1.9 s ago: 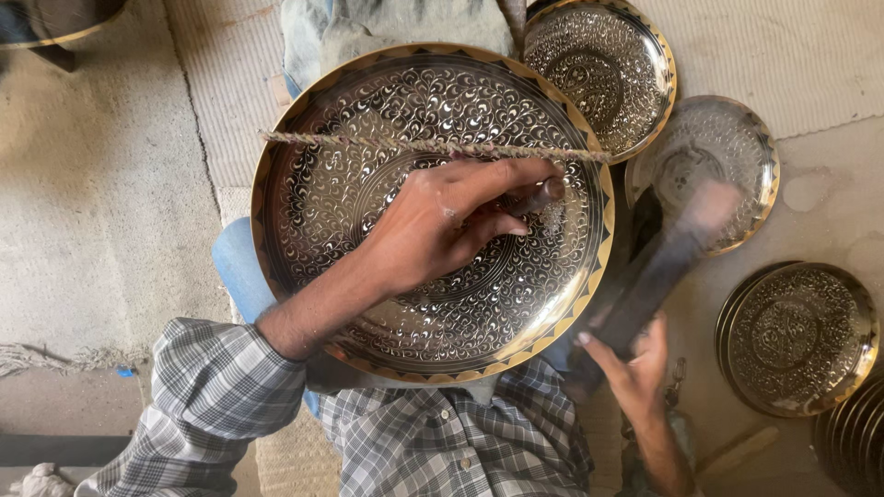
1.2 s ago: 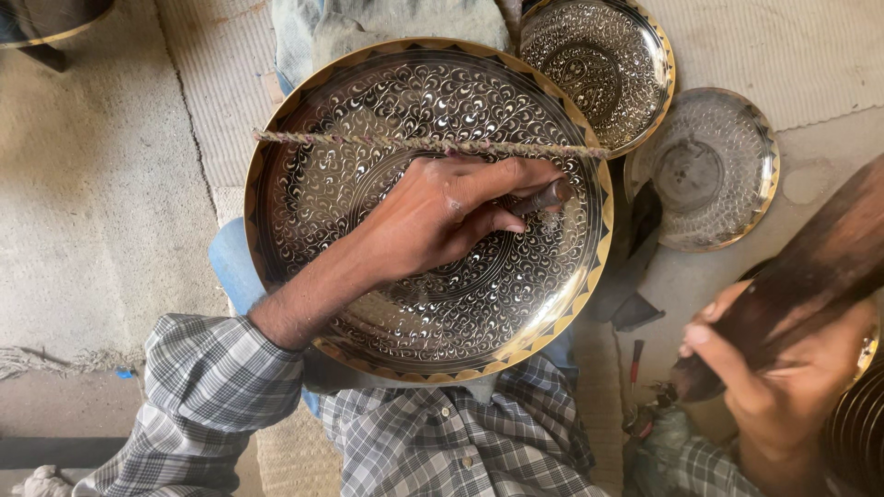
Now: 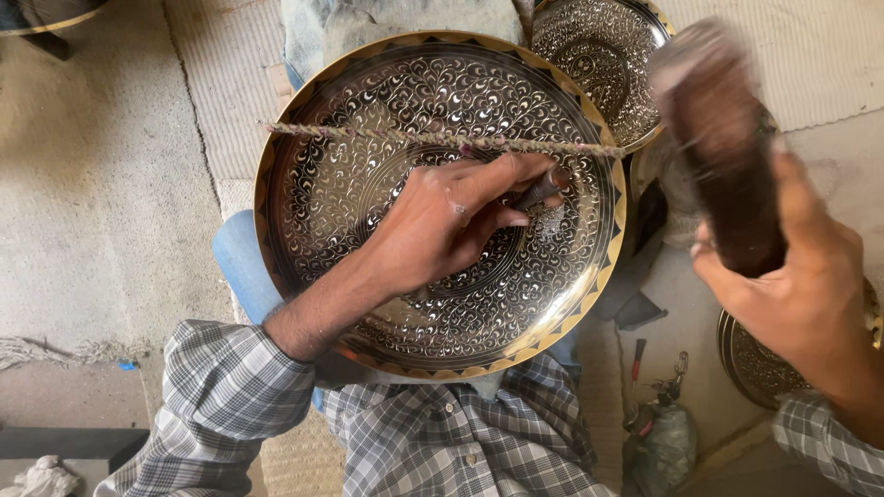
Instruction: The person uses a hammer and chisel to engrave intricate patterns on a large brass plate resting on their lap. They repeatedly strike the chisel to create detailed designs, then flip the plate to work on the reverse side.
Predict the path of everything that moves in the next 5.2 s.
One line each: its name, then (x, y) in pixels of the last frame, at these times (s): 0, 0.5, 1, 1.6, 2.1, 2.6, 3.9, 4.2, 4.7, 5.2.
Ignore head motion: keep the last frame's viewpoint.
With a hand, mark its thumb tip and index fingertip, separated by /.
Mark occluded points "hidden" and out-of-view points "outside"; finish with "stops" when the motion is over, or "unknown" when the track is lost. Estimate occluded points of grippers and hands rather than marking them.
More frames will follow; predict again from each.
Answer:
metal engraving chisel: (539, 189) (528, 190) (527, 190) (518, 196) (517, 198) (512, 210) (523, 227) (526, 236) (541, 251) (546, 274)
dark wooden mallet: (721, 152) (646, 179) (674, 147) (624, 172) (671, 139) (618, 189) (682, 182) (625, 228) (674, 246) (671, 294)
left hand: (518, 213)/(541, 168) (504, 204)/(529, 165) (495, 211)/(523, 164) (507, 215)/(521, 168) (501, 220)/(512, 181) (502, 219)/(513, 195) (481, 236)/(525, 208) (498, 240)/(537, 219) (508, 255)/(556, 233) (514, 271)/(562, 254)
right hand: (702, 249)/(773, 147) (708, 246)/(714, 136) (707, 227)/(732, 115) (711, 234)/(676, 136) (697, 225)/(707, 108) (703, 228)/(664, 145) (662, 267)/(724, 166) (662, 285)/(686, 203) (656, 301)/(709, 232) (627, 335)/(702, 277)

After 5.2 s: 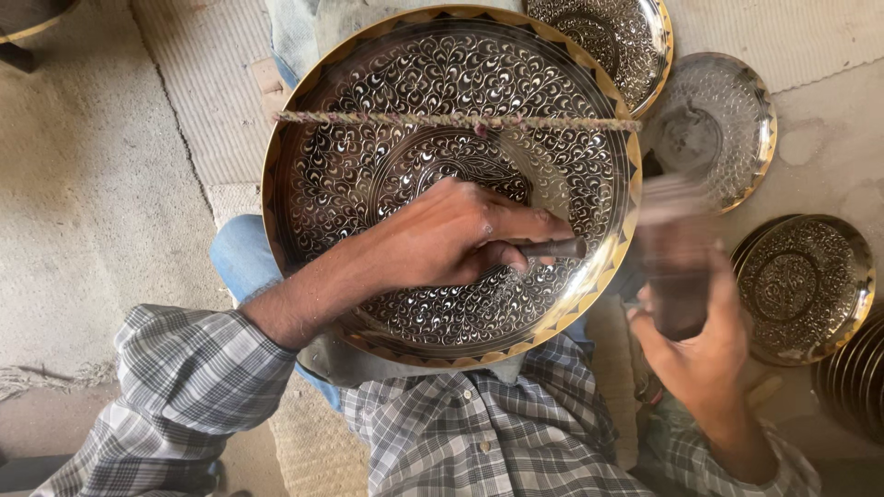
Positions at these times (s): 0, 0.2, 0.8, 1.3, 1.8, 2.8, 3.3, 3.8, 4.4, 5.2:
metal engraving chisel: (550, 248) (551, 258) (549, 272) (549, 276) (554, 266) (550, 285) (546, 293) (537, 298) (529, 312) (588, 219)
dark wooden mallet: (677, 260) (673, 277) (713, 351) (723, 326) (761, 371) (676, 322) (639, 335) (605, 331) (663, 411) (701, 306)
left hand: (517, 248)/(565, 227) (508, 251)/(566, 242) (513, 283)/(577, 255) (510, 279)/(582, 262) (520, 273)/(577, 255) (530, 286)/(574, 276) (524, 298)/(576, 295) (504, 294)/(551, 299) (508, 310)/(547, 315) (559, 231)/(608, 198)
right hand: (635, 304)/(707, 239) (624, 316)/(692, 257) (613, 338)/(663, 320) (620, 329)/(735, 325) (665, 340)/(807, 355) (605, 324)/(678, 294) (601, 330)/(627, 327) (594, 335)/(641, 328) (600, 324)/(597, 320) (608, 324)/(663, 311)

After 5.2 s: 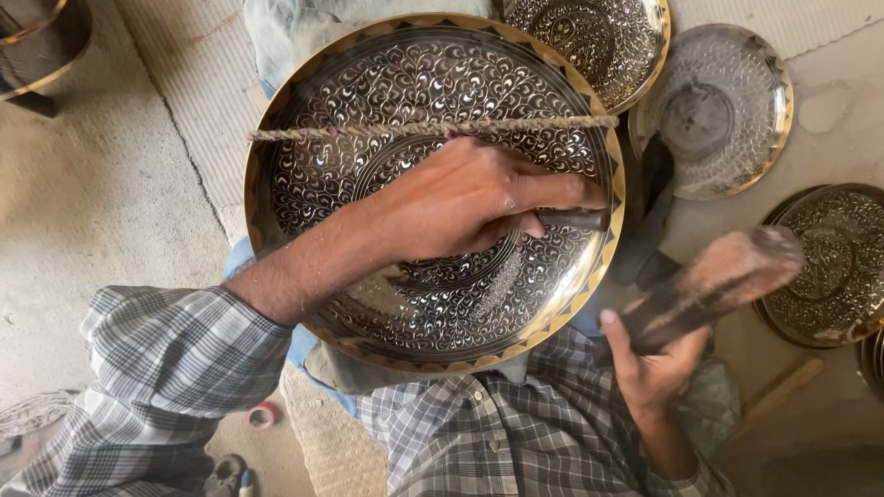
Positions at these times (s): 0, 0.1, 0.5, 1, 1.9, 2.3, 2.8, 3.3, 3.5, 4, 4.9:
metal engraving chisel: (569, 218) (573, 226) (571, 236) (570, 238) (559, 230) (554, 224) (552, 219) (545, 214) (543, 210) (539, 210) (527, 211)
dark wooden mallet: (704, 293) (719, 302) (753, 360) (704, 295) (635, 259) (638, 255) (723, 234) (640, 235) (641, 231) (683, 218) (641, 218)
left hand: (542, 233)/(587, 196) (549, 239)/(606, 207) (550, 244)/(619, 220) (548, 244)/(616, 220) (524, 243)/(568, 221) (520, 235)/(581, 201) (499, 213)/(572, 192) (482, 204)/(562, 181) (492, 213)/(562, 186) (482, 217)/(554, 181) (505, 224)/(550, 188)
right hand: (612, 318)/(667, 300) (622, 318)/(681, 295) (668, 332)/(805, 352) (632, 302)/(732, 267) (636, 299)/(680, 263) (635, 298)/(681, 251) (641, 289)/(718, 230) (631, 287)/(684, 226) (634, 284)/(689, 225) (635, 269)/(674, 225) (636, 273)/(690, 211)

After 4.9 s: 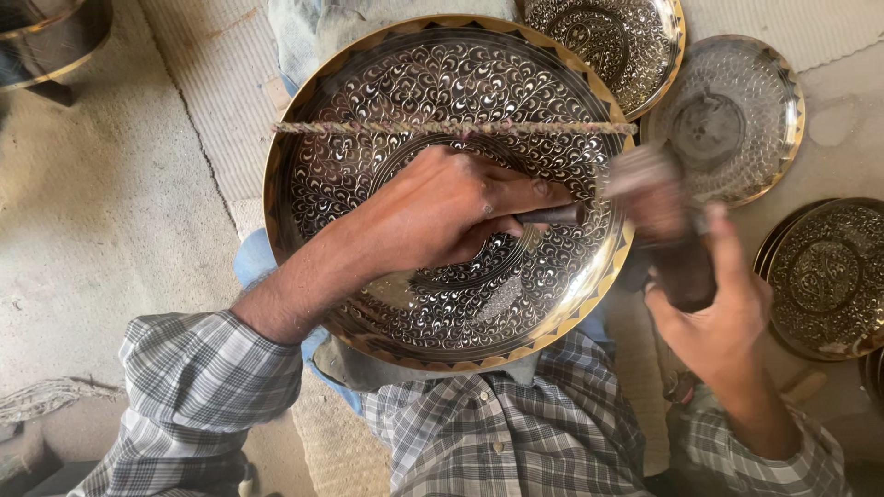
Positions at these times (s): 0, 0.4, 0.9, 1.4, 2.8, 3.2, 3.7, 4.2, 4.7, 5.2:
metal engraving chisel: (548, 215) (547, 210) (539, 212) (527, 203) (489, 198) (473, 181) (472, 188) (460, 182) (438, 185) (429, 196)
dark wooden mallet: (663, 228) (738, 234) (734, 199) (627, 212) (596, 183) (608, 152) (590, 148) (558, 144) (538, 117) (506, 147)
left hand: (525, 227)/(574, 193) (507, 216)/(568, 187) (508, 224)/(556, 190) (479, 204)/(535, 177) (475, 212)/(493, 171) (466, 208)/(463, 163) (457, 212)/(462, 169) (451, 211)/(450, 159) (440, 210)/(427, 168) (430, 203)/(423, 184)
right hand: (654, 282)/(715, 223) (665, 268)/(725, 221) (655, 264)/(734, 180) (675, 253)/(688, 188) (678, 208)/(659, 141) (677, 205)/(687, 107) (666, 195)/(658, 118) (652, 179)/(617, 94) (632, 157)/(593, 48) (634, 166)/(554, 87)

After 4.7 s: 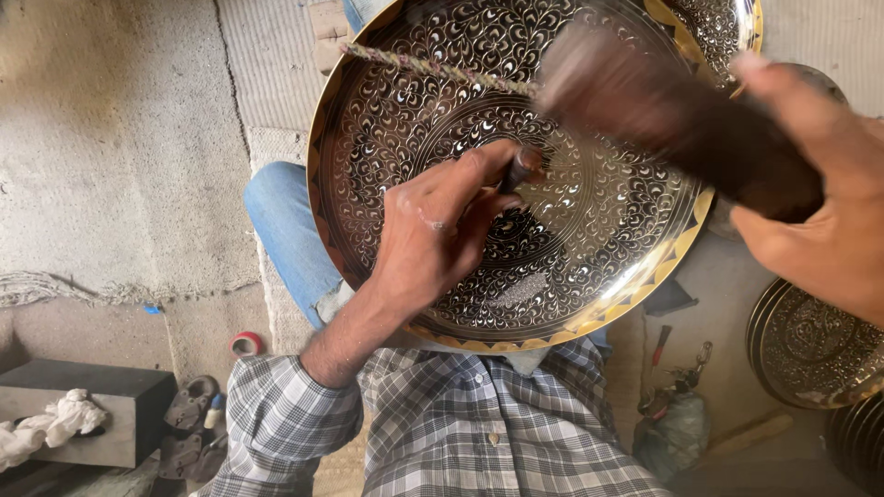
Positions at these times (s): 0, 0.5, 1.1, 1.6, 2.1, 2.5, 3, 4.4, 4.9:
large engraved brass plate: (512, 148) (512, 148) (512, 148) (512, 148) (512, 148) (512, 148) (512, 148) (529, 187) (518, 176)
metal engraving chisel: (517, 170) (500, 179) (487, 175) (457, 192) (458, 201) (447, 204) (195, 231) (388, 307) (476, 216)
dark wooden mallet: (677, 121) (624, 147) (610, 116) (571, 138) (567, 128) (560, 99) (771, 280) (661, 363) (630, 332)
left hand: (509, 196)/(513, 149) (497, 186)/(498, 165) (487, 197)/(484, 157) (473, 202)/(452, 176) (473, 209)/(452, 193) (470, 216)/(440, 200) (234, 222)/(179, 217) (394, 338)/(389, 290) (486, 243)/(492, 210)
right hand: (728, 183)/(741, 56) (728, 193)/(679, 90) (702, 156)/(673, 59) (715, 163)/(632, 71) (698, 170)/(620, 69) (666, 183)/(602, 64) (715, 272)/(738, 251) (750, 186)/(761, 128) (646, 355)/(631, 301)

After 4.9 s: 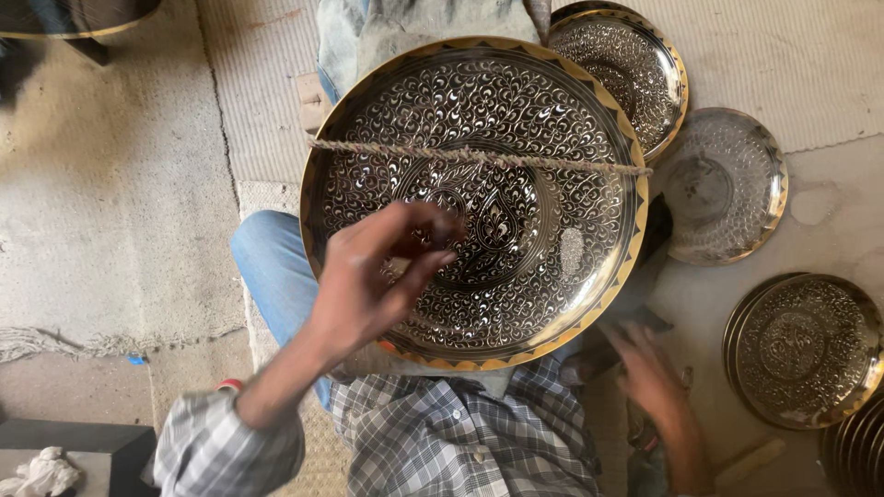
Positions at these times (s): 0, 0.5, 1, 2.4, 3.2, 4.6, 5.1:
metal engraving chisel: (435, 232) (521, 192) (520, 203) (528, 221) (545, 234) (558, 263) (552, 269)
dark wooden mallet: (608, 352) (720, 317) (787, 235) (639, 204) (679, 219) (706, 274) (634, 296)
left hand: (446, 255)/(448, 225) (523, 227)/(520, 169) (522, 235)/(516, 182) (515, 240)/(523, 199) (511, 244)/(546, 207) (542, 270)/(574, 247) (531, 270)/(573, 253)
right hand: (625, 374)/(606, 321) (665, 345)/(689, 314) (709, 313)/(768, 270) (699, 266)/(689, 173) (692, 282)/(713, 193) (635, 324)/(680, 274) (637, 325)/(671, 286)

